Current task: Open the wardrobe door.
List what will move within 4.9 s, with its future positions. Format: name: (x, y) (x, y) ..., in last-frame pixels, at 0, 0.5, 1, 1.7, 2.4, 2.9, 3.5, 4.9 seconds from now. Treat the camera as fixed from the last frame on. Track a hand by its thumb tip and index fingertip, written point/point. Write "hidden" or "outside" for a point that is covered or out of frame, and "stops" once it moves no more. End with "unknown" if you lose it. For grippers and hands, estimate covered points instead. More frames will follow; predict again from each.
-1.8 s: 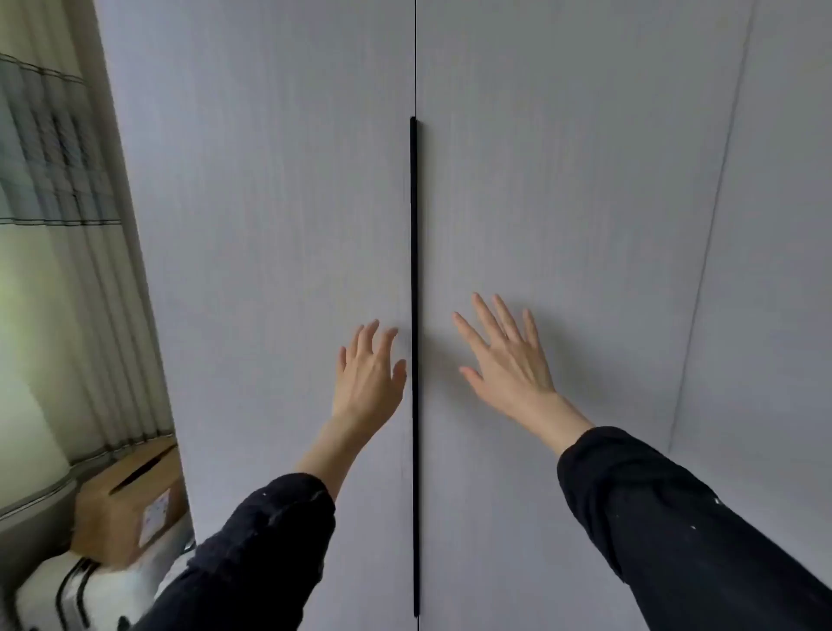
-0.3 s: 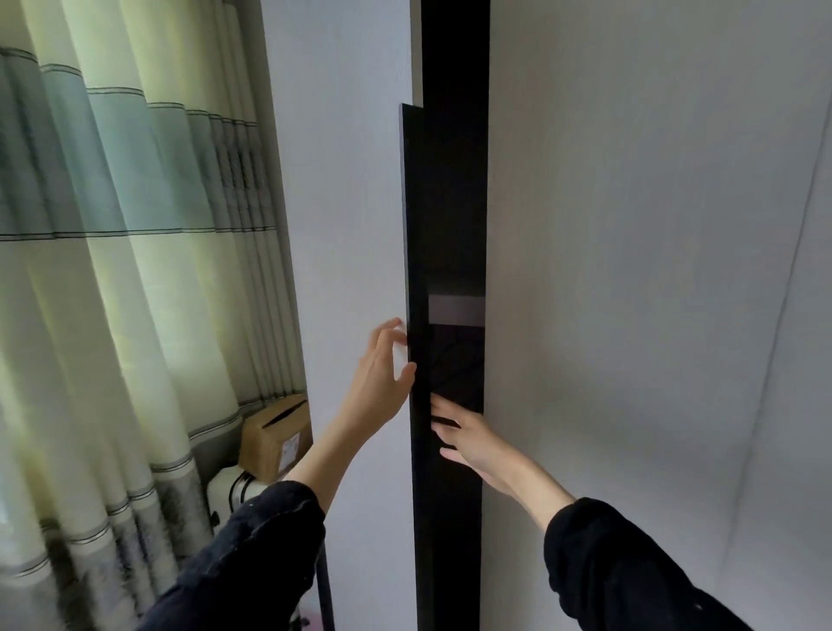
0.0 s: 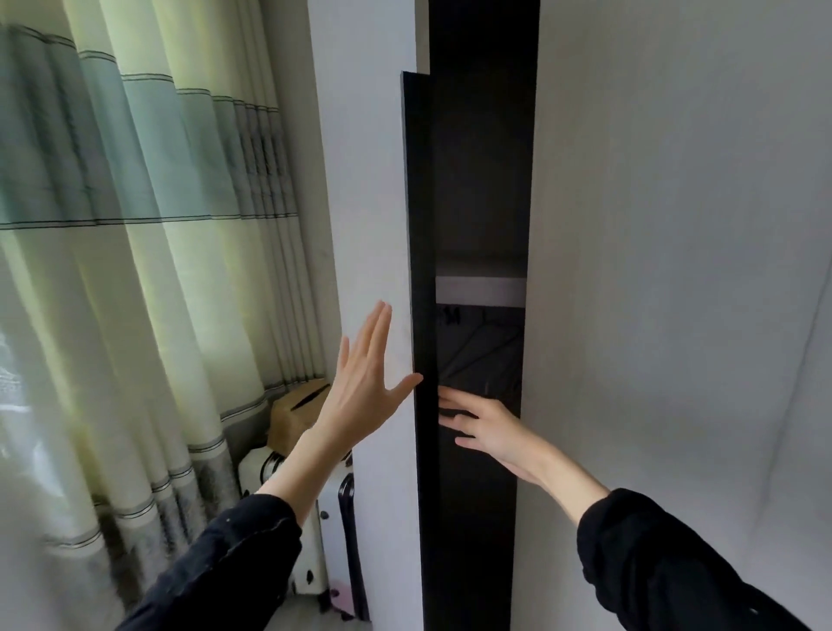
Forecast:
wardrobe door with long black handle: (383, 312) (305, 334) (277, 321) (340, 382) stops
plain wardrobe door without handle: (663, 312) (663, 312) (663, 312) (663, 312) (645, 317) (652, 343) (831, 413) outside
left hand: (418, 371)/(386, 302) (232, 391)/(215, 325) (156, 428)/(178, 374) (462, 361)/(471, 333) (521, 324)/(531, 293) (518, 365)/(555, 334) (770, 473)/outside outside
right hand: (442, 416)/(431, 385) (270, 448)/(259, 417) (245, 433)/(251, 406) (548, 346)/(538, 307) (564, 350)/(568, 305) (588, 406)/(593, 367) outside outside

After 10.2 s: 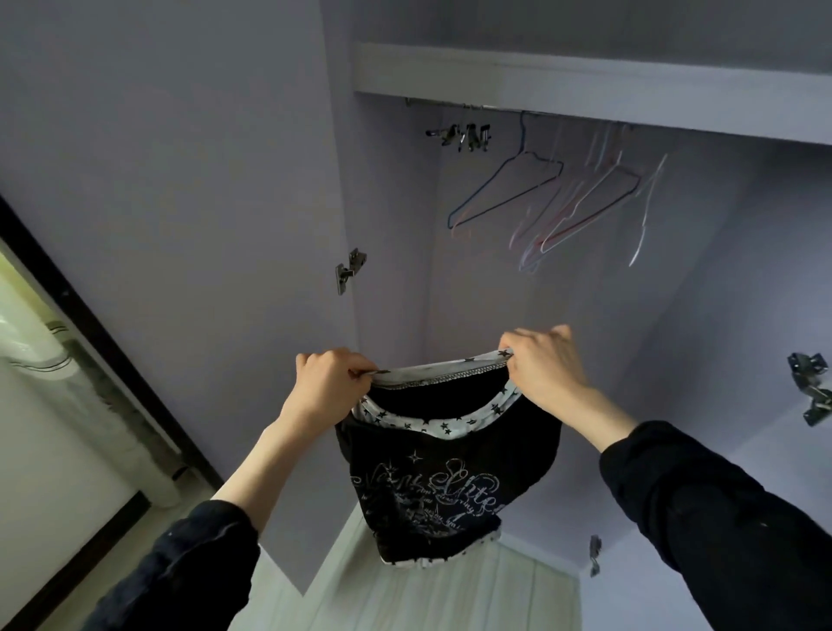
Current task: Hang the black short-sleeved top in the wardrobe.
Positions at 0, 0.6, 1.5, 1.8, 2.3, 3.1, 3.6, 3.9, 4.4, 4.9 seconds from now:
black short-sleeved top with star-patterned collar: (442, 462) (438, 448) (469, 414) (507, 370) (493, 348) (500, 337) (517, 343) (515, 361) (508, 362) (498, 367)
white wire hanger: (647, 211) (647, 211) (647, 211) (647, 211) (647, 211) (667, 217) (671, 276) (674, 296) (660, 352) (659, 398)
left hand: (364, 368)/(380, 367) (390, 381)/(400, 385) (421, 350)/(423, 348) (439, 331)/(444, 326) (477, 306)/(484, 300) (476, 299)/(482, 290) (500, 297)/(504, 293) (497, 311)/(502, 307) (488, 323)/(495, 317) (480, 330)/(487, 324)
right hand: (519, 349)/(499, 343) (511, 354)/(513, 353) (525, 354)/(520, 342) (559, 330)/(550, 322) (664, 236)/(657, 259) (644, 243)/(653, 221) (659, 294)/(660, 288) (661, 304)/(655, 318) (654, 320)/(658, 345) (667, 343)/(662, 372)

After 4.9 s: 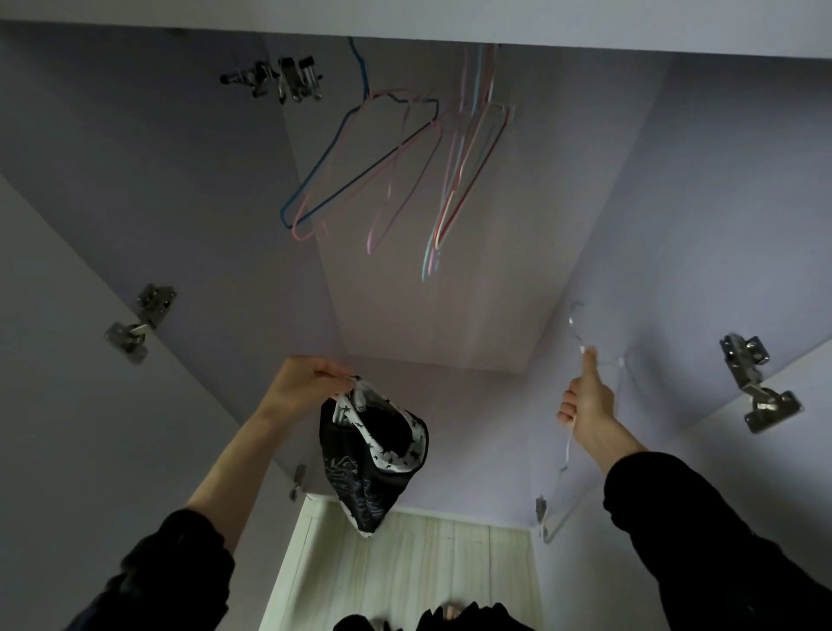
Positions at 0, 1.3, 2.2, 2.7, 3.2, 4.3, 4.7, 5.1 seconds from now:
black short-sleeved top with star-patterned collar: (370, 455) (335, 460) (355, 444) (392, 440) (367, 444) (322, 459) (319, 461) (382, 458)
white wire hanger: (585, 416) (436, 299) (410, 367) (389, 359) (369, 352) (322, 368) (323, 367) (382, 390)
left hand: (349, 383)/(354, 378) (325, 385)/(331, 384) (246, 378)/(251, 374) (302, 370)/(307, 370) (286, 361)/(293, 359) (217, 378)/(228, 379) (231, 378)/(242, 375) (297, 385)/(301, 367)
right hand: (586, 343)/(584, 386) (484, 310)/(490, 358) (430, 331)/(458, 363) (366, 315)/(397, 352) (362, 332)/(365, 342) (428, 364)/(407, 361) (348, 364)/(344, 333) (386, 379)/(383, 390)

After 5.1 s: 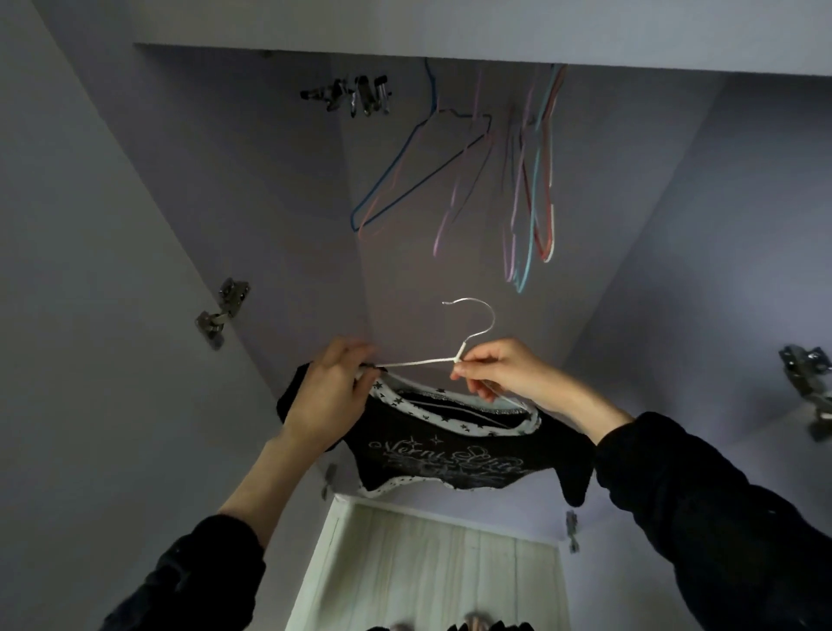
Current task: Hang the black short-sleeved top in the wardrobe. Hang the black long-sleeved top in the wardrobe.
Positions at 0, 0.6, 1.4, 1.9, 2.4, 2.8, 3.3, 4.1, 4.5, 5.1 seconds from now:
black short-sleeved top with star-patterned collar: (449, 445) (626, 554) (656, 294) (673, 295) (675, 286) (681, 274) (696, 294) (614, 436) stops
white wire hanger: (452, 380) (603, 423) (699, 177) (708, 179) (712, 164) (738, 174) (731, 162) stops
left hand: (369, 373)/(371, 356) (521, 303)/(546, 276) (635, 134)/(741, 23) (619, 138)/(739, 27) (617, 132)/(750, 21) (618, 133)/(754, 24) (608, 159)/(716, 54) outside outside unknown
right hand: (454, 370)/(451, 380) (614, 424)/(597, 418) (710, 178)/(702, 159) (704, 173)/(712, 158) (716, 157)/(728, 143) (749, 145)/(742, 145) (720, 183)/(713, 154) (306, 583)/(294, 556) outside unknown

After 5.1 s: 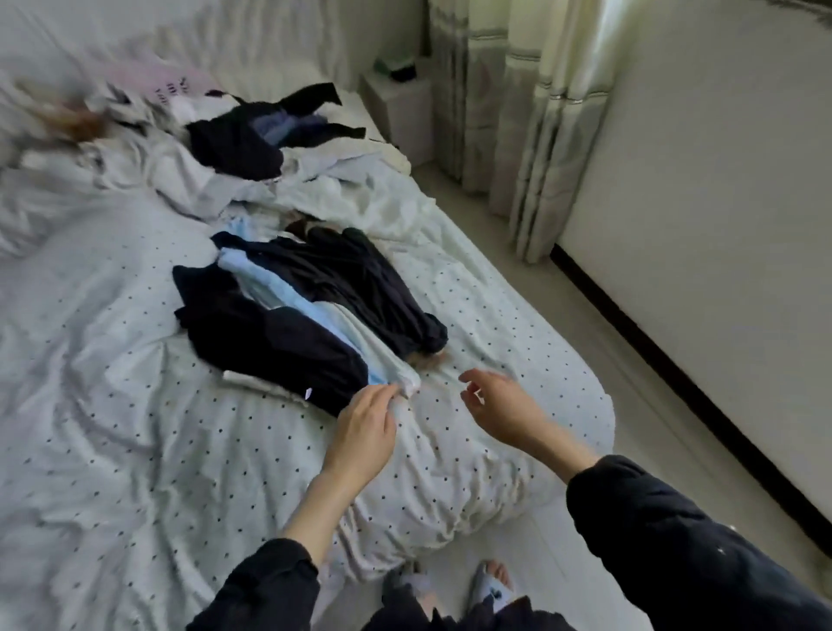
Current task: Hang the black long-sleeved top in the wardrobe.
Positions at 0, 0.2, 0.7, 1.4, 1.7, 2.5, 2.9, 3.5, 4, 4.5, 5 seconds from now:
black long-sleeved top: (266, 341) (266, 341) (243, 320) (238, 311) (358, 467) hidden hidden hidden hidden hidden hidden
left hand: (387, 404)/(397, 380) (332, 401)/(335, 373) (302, 370)/(307, 338) (380, 357)/(391, 347) (527, 474)/(535, 477) unknown
right hand: (460, 387)/(457, 374) (410, 386)/(406, 375) (346, 363)/(357, 343) (412, 347)/(412, 352) (636, 495)/(637, 506) unknown

